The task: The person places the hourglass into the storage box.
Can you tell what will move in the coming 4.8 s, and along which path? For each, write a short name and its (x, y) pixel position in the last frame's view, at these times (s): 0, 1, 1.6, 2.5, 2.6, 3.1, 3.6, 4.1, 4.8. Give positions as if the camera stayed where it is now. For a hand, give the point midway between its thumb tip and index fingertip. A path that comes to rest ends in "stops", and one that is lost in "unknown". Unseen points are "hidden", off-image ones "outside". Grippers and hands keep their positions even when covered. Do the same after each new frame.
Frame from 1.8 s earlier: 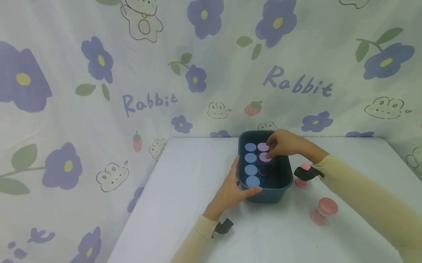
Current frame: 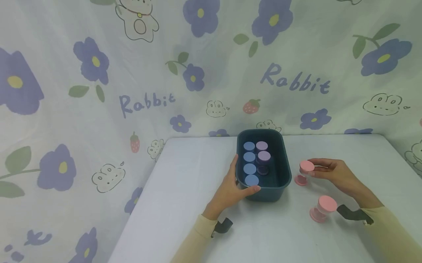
pink hourglass: (304, 173) (306, 163) (302, 152) (274, 153) (271, 155) (267, 161) (264, 164) (264, 168) (263, 170)
right hand: (305, 168) (309, 155) (304, 144) (273, 144) (271, 147) (264, 153) (260, 158) (258, 163) (258, 168)

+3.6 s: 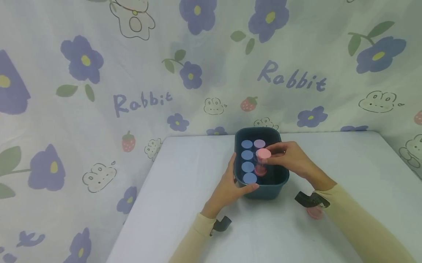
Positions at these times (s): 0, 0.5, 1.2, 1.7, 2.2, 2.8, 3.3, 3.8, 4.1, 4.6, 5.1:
pink hourglass: (262, 161) (261, 165) (261, 168) (261, 170) stops
right hand: (258, 156) (256, 161) (256, 166) (255, 169) (257, 171) (258, 170) (281, 158) (315, 173) (321, 187) (320, 204) (321, 204)

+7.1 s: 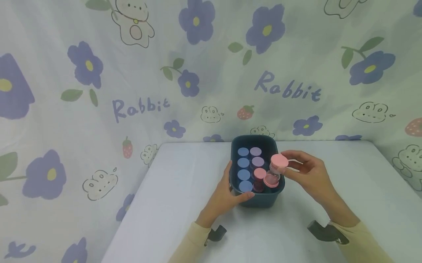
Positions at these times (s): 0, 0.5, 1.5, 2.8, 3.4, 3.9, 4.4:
pink hourglass: (275, 171) (265, 178) (259, 182) (259, 185) (260, 187) (263, 186) (265, 187)
right hand: (276, 163) (262, 172) (253, 182) (254, 189) (255, 189) (256, 189) (258, 181)

